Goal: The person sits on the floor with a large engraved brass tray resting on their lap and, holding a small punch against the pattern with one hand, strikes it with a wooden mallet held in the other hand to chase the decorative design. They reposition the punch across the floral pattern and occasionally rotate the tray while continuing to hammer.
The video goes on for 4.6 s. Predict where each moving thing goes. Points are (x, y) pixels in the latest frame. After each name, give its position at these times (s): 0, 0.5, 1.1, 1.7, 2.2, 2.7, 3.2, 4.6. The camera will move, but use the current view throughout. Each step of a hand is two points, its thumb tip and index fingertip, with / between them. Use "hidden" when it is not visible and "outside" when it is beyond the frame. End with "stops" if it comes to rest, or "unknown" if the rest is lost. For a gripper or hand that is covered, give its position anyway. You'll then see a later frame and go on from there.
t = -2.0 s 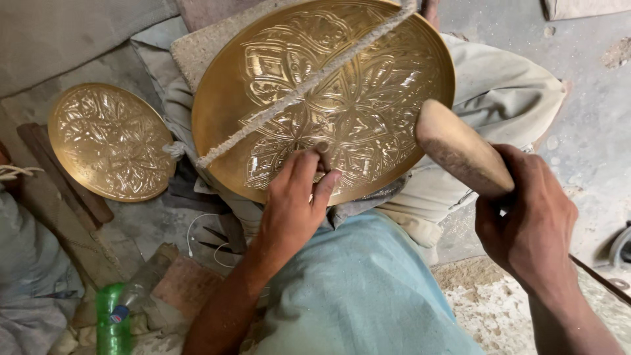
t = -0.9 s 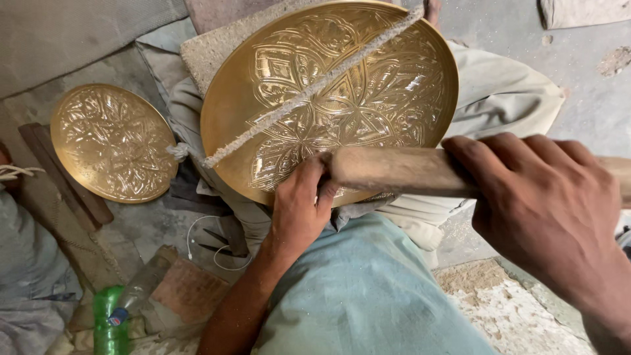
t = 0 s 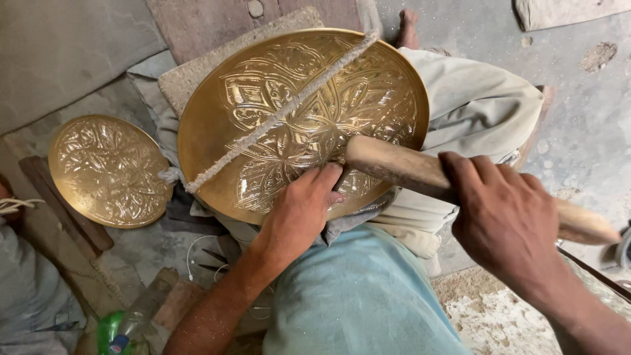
wooden mallet stick: (478, 189) (471, 186) (457, 175) (479, 197) (477, 199) (478, 200) (461, 188) (405, 164)
small metal punch: (341, 176) (343, 176) (341, 177) (339, 180) (338, 177) (334, 178) (337, 177) (288, 199)
left hand: (339, 193)/(337, 172) (342, 196)/(339, 175) (340, 197)/(338, 175) (337, 197)/(335, 176) (337, 196)/(334, 175) (337, 198)/(330, 175) (334, 197)/(331, 175) (304, 197)/(286, 184)
right hand: (473, 194)/(455, 161) (470, 198)/(460, 156) (464, 190)/(474, 145) (474, 204)/(455, 168) (463, 203)/(452, 165) (460, 198)/(448, 171) (460, 199)/(453, 162) (357, 156)/(332, 125)

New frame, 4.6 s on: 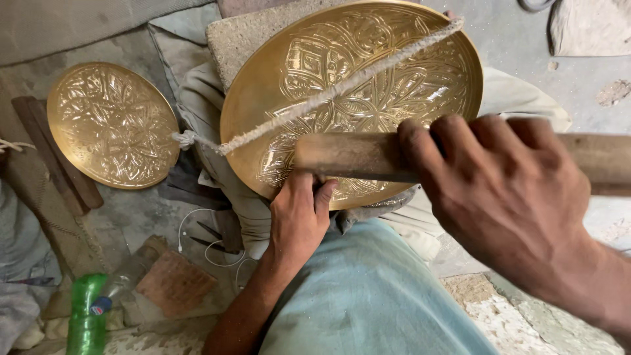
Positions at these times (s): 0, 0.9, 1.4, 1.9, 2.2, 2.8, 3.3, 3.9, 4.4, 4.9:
wooden mallet stick: (473, 160) (484, 207) (478, 207) (470, 211) (482, 203) (465, 234) (451, 212) (464, 229) (458, 215) (450, 210)
small metal punch: (317, 181) (359, 170) (366, 174) (367, 175) (367, 175) (364, 175) stops
left hand: (334, 182)/(317, 166) (350, 185)/(360, 158) (356, 187)/(367, 164) (360, 192)/(367, 170) (361, 193)/(366, 170) (362, 194)/(364, 171) (359, 194)/(358, 171) (357, 194)/(358, 172) (356, 189)/(361, 168) (354, 188)/(356, 171)
right hand: (420, 146)/(401, 109) (485, 226)/(489, 169) (482, 219)/(485, 176) (480, 229)/(500, 183) (474, 223)/(509, 183) (468, 236)/(467, 200) (471, 227)/(484, 189) (469, 235)/(473, 190) (465, 229)/(472, 186) (456, 227)/(468, 184)

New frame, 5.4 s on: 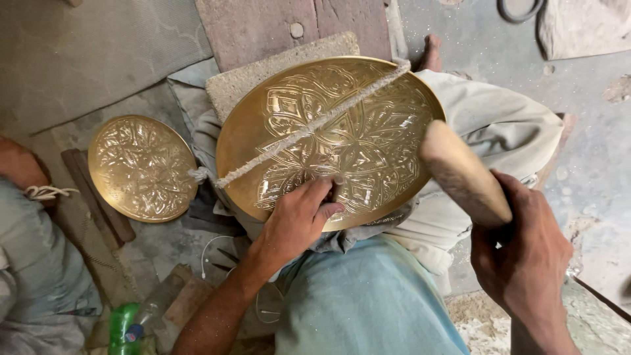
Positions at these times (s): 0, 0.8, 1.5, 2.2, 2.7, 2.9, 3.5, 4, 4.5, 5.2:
wooden mallet stick: (488, 200) (465, 187) (494, 200) (402, 253) (402, 253) (402, 253) (545, 209) (504, 171) (479, 161) (480, 173)
small metal punch: (332, 188) (341, 190) (202, 212) (221, 252) (216, 253) (270, 232) (388, 196) (129, 223) (222, 264) (220, 248)
left hand: (342, 206)/(333, 185) (344, 206)/(343, 183) (233, 212)/(210, 207) (244, 257)/(228, 250) (244, 256)/(227, 247) (292, 237)/(276, 229) (361, 204)/(392, 189) (160, 217)/(144, 215) (237, 267)/(227, 251) (230, 225)/(231, 217)
right hand: (480, 215)/(499, 174) (455, 198)/(476, 155) (475, 211)/(510, 188) (384, 197)/(460, 155) (490, 180)/(521, 156) (401, 224)/(441, 186) (476, 262)/(528, 211) (475, 174)/(506, 160) (452, 173)/(483, 165) (450, 183)/(481, 183)

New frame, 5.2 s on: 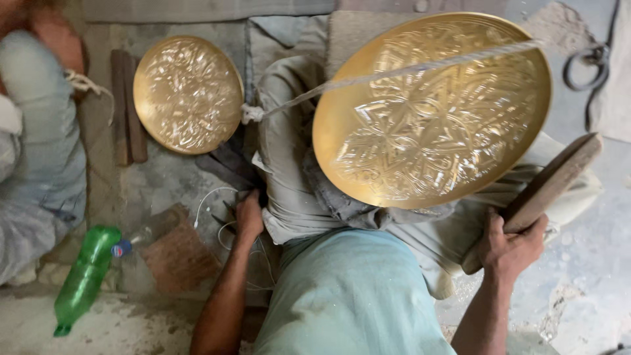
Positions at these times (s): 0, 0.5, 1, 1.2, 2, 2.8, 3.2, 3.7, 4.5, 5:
wooden mallet stick: (534, 200) (542, 207) (564, 228) (574, 196) (544, 227) (501, 265) (502, 255) (495, 257) (516, 241) (509, 233)
small metal punch: (246, 196) (316, 164) (420, 163) (417, 163) (432, 176) (431, 186) (430, 183) (426, 182) (429, 177) (396, 151)
left hand: (265, 177)/(266, 171) (327, 179)/(323, 161) (426, 184)/(425, 153) (422, 183)/(417, 159) (426, 190)/(433, 172) (424, 197)/(428, 182) (422, 193)/(430, 181) (420, 191)/(427, 179) (419, 180)/(428, 177) (407, 167)/(407, 149)
right hand: (494, 205)/(523, 214) (499, 213)/(522, 216) (535, 245)/(573, 222) (548, 212)/(586, 184) (531, 255)/(549, 217) (495, 278)/(513, 244) (497, 272)/(524, 241) (490, 269)/(511, 237) (496, 263)/(527, 234) (509, 254)/(525, 216)

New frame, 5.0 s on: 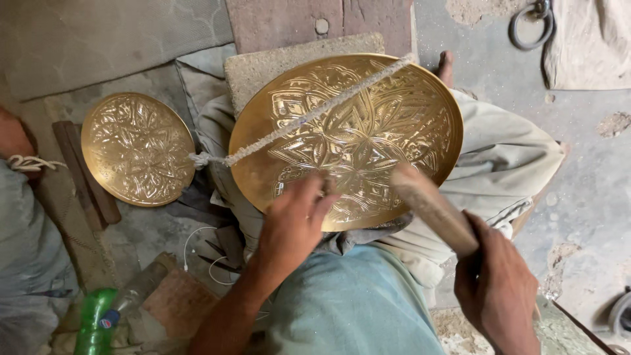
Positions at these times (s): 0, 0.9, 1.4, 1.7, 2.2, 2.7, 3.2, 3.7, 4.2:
wooden mallet stick: (458, 237) (465, 179) (450, 165) (430, 162) (415, 169) (418, 172) (418, 179) (422, 170) (417, 171)
small metal punch: (324, 184) (307, 195) (294, 199) (291, 203) (291, 212) (296, 217) (300, 223) (301, 220) (304, 216)
left hand: (339, 198)/(336, 179) (318, 198)/(306, 188) (309, 198)/(296, 200) (307, 202)/(294, 203) (307, 205)/(294, 208) (310, 209)/(296, 211) (315, 214)/(299, 216) (316, 212)/(301, 214) (318, 212)/(303, 209)
right hand: (466, 254)/(473, 215) (446, 181)/(419, 146) (401, 167)/(366, 132) (390, 171)/(353, 140) (354, 177)/(327, 145) (370, 185)/(330, 157) (371, 187)/(338, 158) (392, 187)/(346, 154) (361, 170)/(328, 146)

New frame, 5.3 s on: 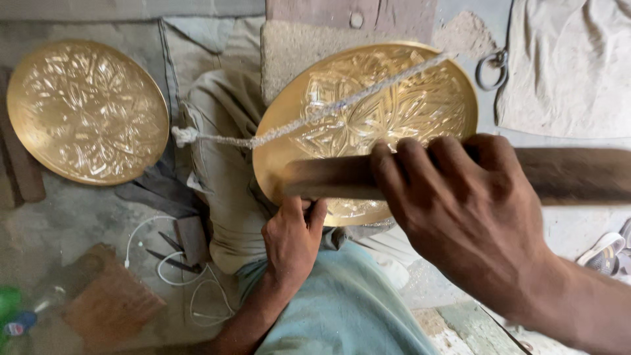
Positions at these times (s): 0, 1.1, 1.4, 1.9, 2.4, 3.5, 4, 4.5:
large engraved brass tray: (365, 132) (351, 132) (365, 140) (357, 135) stops
wooden mallet stick: (468, 177) (382, 250) (382, 250) (382, 250) (419, 235) (516, 230) (509, 236) (496, 239)
small metal punch: (307, 205) (223, 171) (221, 177) (209, 197) (406, 186) (428, 187) (436, 205) (428, 205)
knotted white rope: (340, 105) (326, 100) (321, 100) (314, 99) stops
left hand: (325, 201)/(306, 201) (246, 157)/(234, 145) (244, 164)/(233, 153) (231, 205)/(219, 191) (410, 205)/(408, 182) (423, 203)/(427, 183) (421, 215)/(440, 199) (413, 217)/(424, 203)
right hand: (407, 180)/(378, 133) (417, 206)/(422, 198) (464, 169)/(496, 150) (455, 202)/(458, 193) (407, 232)/(428, 215) (520, 229)/(519, 203) (510, 237)/(528, 220) (497, 250)/(510, 231)

